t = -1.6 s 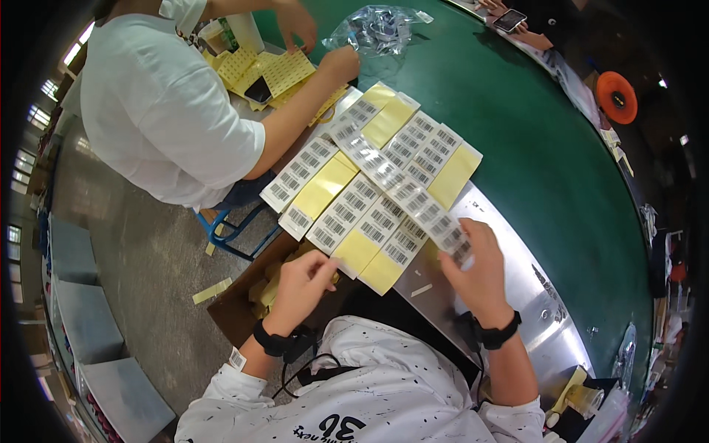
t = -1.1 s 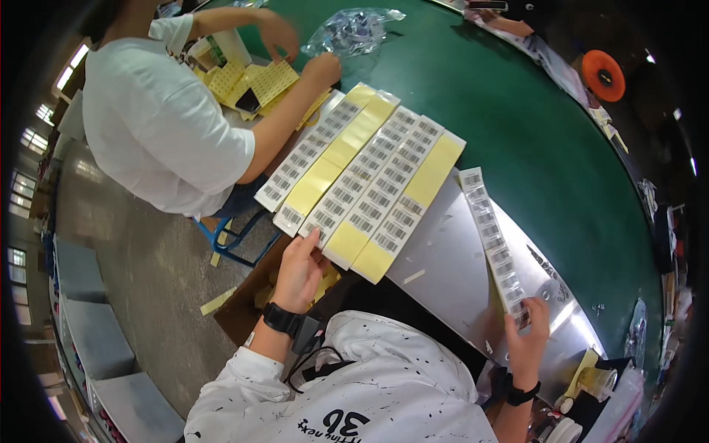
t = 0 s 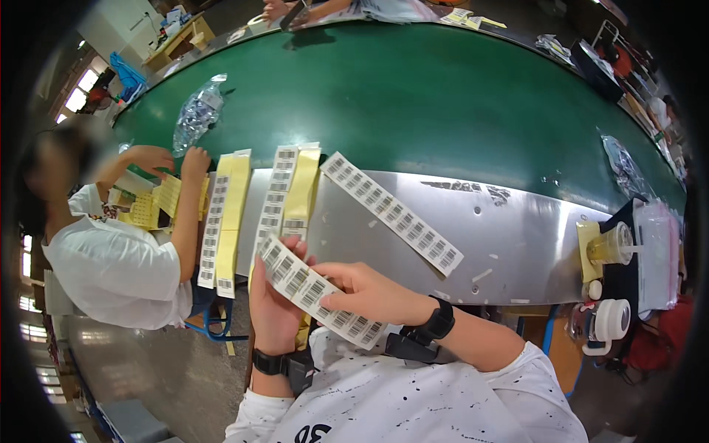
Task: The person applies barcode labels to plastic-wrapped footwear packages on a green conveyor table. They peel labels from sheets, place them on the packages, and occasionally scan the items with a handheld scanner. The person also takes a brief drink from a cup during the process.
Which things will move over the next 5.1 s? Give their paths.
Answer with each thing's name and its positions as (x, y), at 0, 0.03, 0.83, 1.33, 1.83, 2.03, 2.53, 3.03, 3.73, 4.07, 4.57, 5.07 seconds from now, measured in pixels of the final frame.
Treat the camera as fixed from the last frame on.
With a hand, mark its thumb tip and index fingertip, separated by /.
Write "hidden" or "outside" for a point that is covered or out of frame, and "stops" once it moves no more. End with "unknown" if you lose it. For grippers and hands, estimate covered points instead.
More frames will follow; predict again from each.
white barcode label strip: (391, 213) (391, 213) (365, 202) (351, 242) hidden hidden hidden hidden hidden hidden hidden hidden
banded stack of barcode strips: (311, 292) (315, 292) (346, 258) (366, 254) (360, 231) (362, 226) (359, 257) (358, 263) (347, 228) (339, 265) (350, 259) (297, 214)
left hand: (262, 264)/(282, 244) (267, 258)/(282, 237) (319, 224)/(338, 219) (336, 207)/(355, 208) (339, 208)/(367, 203) (349, 220)/(382, 214) (321, 179)/(319, 145) (316, 182)/(317, 142) (318, 181)/(353, 159) (310, 179)/(335, 159) (326, 181)/(347, 162) (233, 142)/(239, 121)
right hand: (322, 299)/(302, 277) (330, 301)/(312, 279) (416, 243)/(417, 238) (403, 295)/(401, 287) (375, 293)/(387, 252) (381, 296)/(379, 273) (378, 313)/(365, 299) (372, 319)/(354, 317) (375, 287)/(358, 284) (394, 298)/(368, 283) (380, 283)/(378, 276) (473, 285)/(467, 288)

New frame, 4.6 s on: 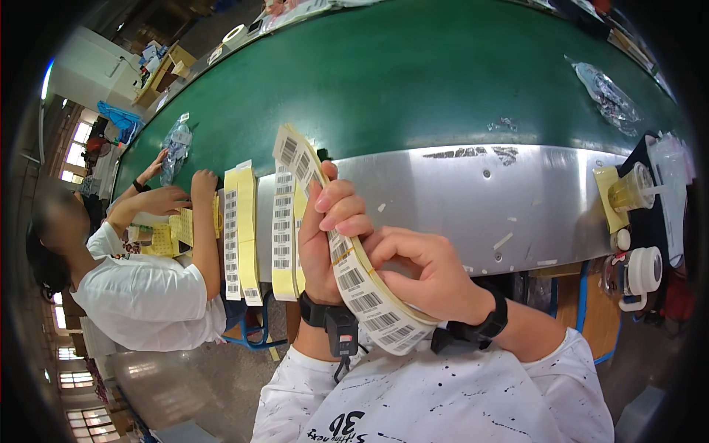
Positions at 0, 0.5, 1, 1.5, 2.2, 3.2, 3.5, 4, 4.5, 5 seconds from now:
banded stack of barcode strips: (346, 255) (281, 223) (319, 177) (376, 187) (405, 208) (439, 179) (444, 169) (380, 193) (365, 201) (355, 210)
left hand: (306, 186)/(321, 164) (216, 170)/(217, 150) (349, 175)/(364, 151) (395, 200)/(399, 197) (428, 229)/(432, 229) (392, 238)/(389, 229) (389, 205)/(391, 169) (384, 166)/(425, 186) (343, 153)/(377, 160) (338, 159)/(373, 166)
right hand: (372, 275)/(369, 267) (469, 262)/(465, 266) (509, 138)/(486, 25) (466, 210)/(417, 114) (435, 176)/(427, 157) (482, 90)/(479, 95) (474, 91)/(464, 97) (423, 96)/(420, 53) (408, 199)/(411, 197) (400, 254)/(401, 243)

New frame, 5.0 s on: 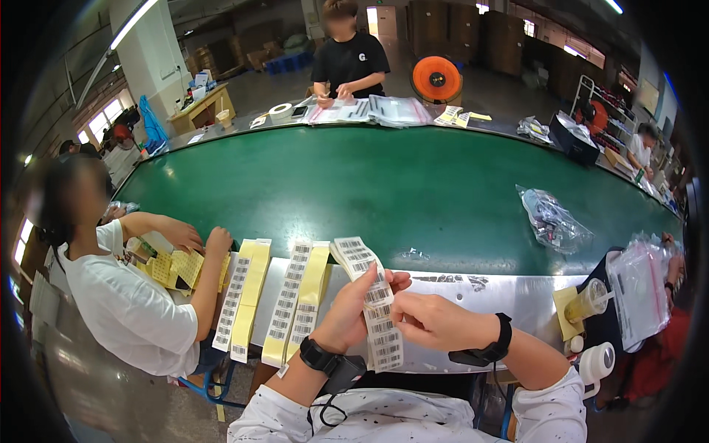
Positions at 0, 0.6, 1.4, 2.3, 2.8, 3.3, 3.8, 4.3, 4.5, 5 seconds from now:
banded stack of barcode strips: (378, 299) (338, 290) (376, 297) (394, 294) (399, 295) (357, 307) (273, 298) (267, 304) (276, 299) (281, 299)
left hand: (372, 263)/(393, 273) (355, 236)/(363, 243) (420, 265)/(435, 266) (391, 272)/(417, 291) (404, 283)/(420, 299) (323, 284)/(343, 289) (258, 307)/(266, 306) (248, 340)/(247, 332) (261, 337)/(253, 327) (284, 343)/(268, 331)
right hand: (403, 330)/(405, 324) (507, 331)/(506, 331) (483, 316)/(486, 302) (426, 344)/(425, 337) (407, 320)/(409, 317) (368, 368)/(359, 351) (262, 338)/(260, 338) (338, 378)/(336, 379) (420, 349)/(417, 353) (517, 321)/(511, 323)

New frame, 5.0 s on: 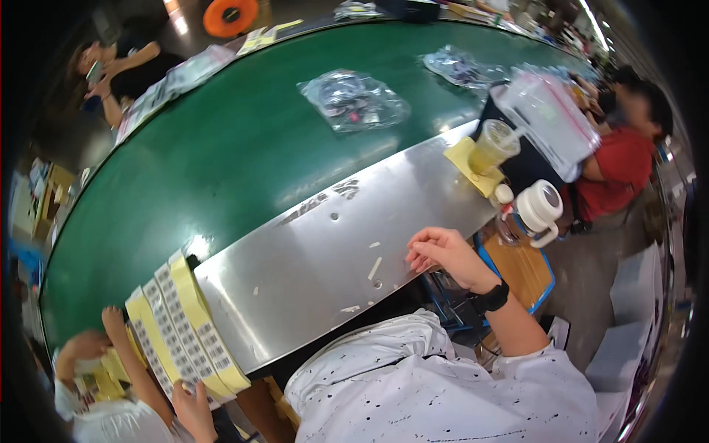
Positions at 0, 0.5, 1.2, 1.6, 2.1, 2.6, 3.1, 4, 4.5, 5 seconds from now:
banded stack of barcode strips: (175, 338) (153, 310) stops
partly used yellow label strip: (204, 327) (204, 327) (204, 327) (193, 309) (195, 319) (191, 317) (192, 315) (200, 325) (199, 322) (208, 351)
left hand: (201, 387)/(182, 384) (202, 401)/(190, 396) (175, 316)/(163, 313) (185, 290)/(173, 296) (183, 287)/(182, 295) (175, 293)/(177, 298) (173, 295)/(175, 299) (132, 302)/(154, 292) (137, 313)/(166, 312) (134, 328)/(175, 335)
right hand: (418, 244)/(412, 248) (270, 329)/(270, 331) (176, 285)/(173, 280) (185, 265)/(184, 260) (190, 267)/(189, 267) (180, 282)/(177, 280) (176, 284)/(171, 281) (169, 296)/(169, 295) (168, 326)/(167, 324) (169, 342)/(164, 336)

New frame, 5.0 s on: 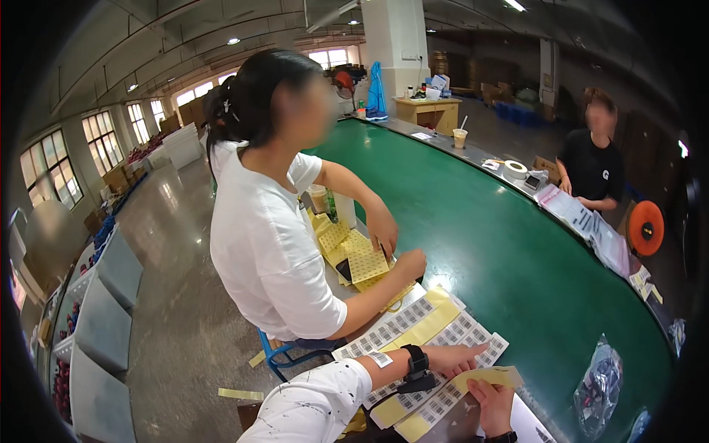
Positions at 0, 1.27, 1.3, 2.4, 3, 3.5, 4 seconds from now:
partly used yellow label strip: (449, 395) (558, 390) (557, 388) (566, 422) (571, 423) (576, 423) (579, 429)
white barcode label strip: hidden (511, 423) (508, 421) (457, 362) stops
left hand: (487, 344)/(475, 374) (536, 399)/(539, 389) (531, 401)/(532, 392) (574, 404)/(576, 394) (572, 407)/(578, 398) (576, 407)/(582, 397) (579, 411)/(584, 401)
right hand: (483, 381)/(485, 374) (585, 378)/(580, 373) (582, 379)/(577, 374) (579, 413)/(571, 418) (586, 410)/(594, 400) (589, 416)/(599, 405) (594, 420)/(603, 411)

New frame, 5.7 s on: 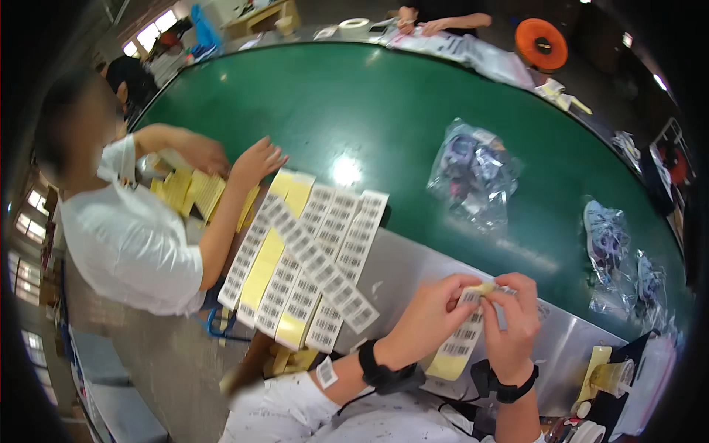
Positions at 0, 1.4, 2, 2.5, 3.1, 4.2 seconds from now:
banded stack of barcode strips: (282, 277) (282, 277) (282, 277) (282, 277) (282, 277) (247, 298)
partly used yellow label strip: (462, 332) (476, 268) (475, 266) (389, 319) (332, 322) (332, 322)
single barcode label: (479, 291) (491, 148) (481, 145) stops
left hand: (473, 304)/(476, 279) (446, 274)/(441, 255) (456, 256)/(450, 237) (394, 314)/(393, 291) (252, 335)/(239, 320) (243, 316)/(243, 295)
right hand: (488, 302)/(492, 294) (500, 145)/(504, 144) (531, 176)/(532, 181) (406, 364)/(394, 336) (378, 372)/(372, 339) (288, 346)/(284, 324)

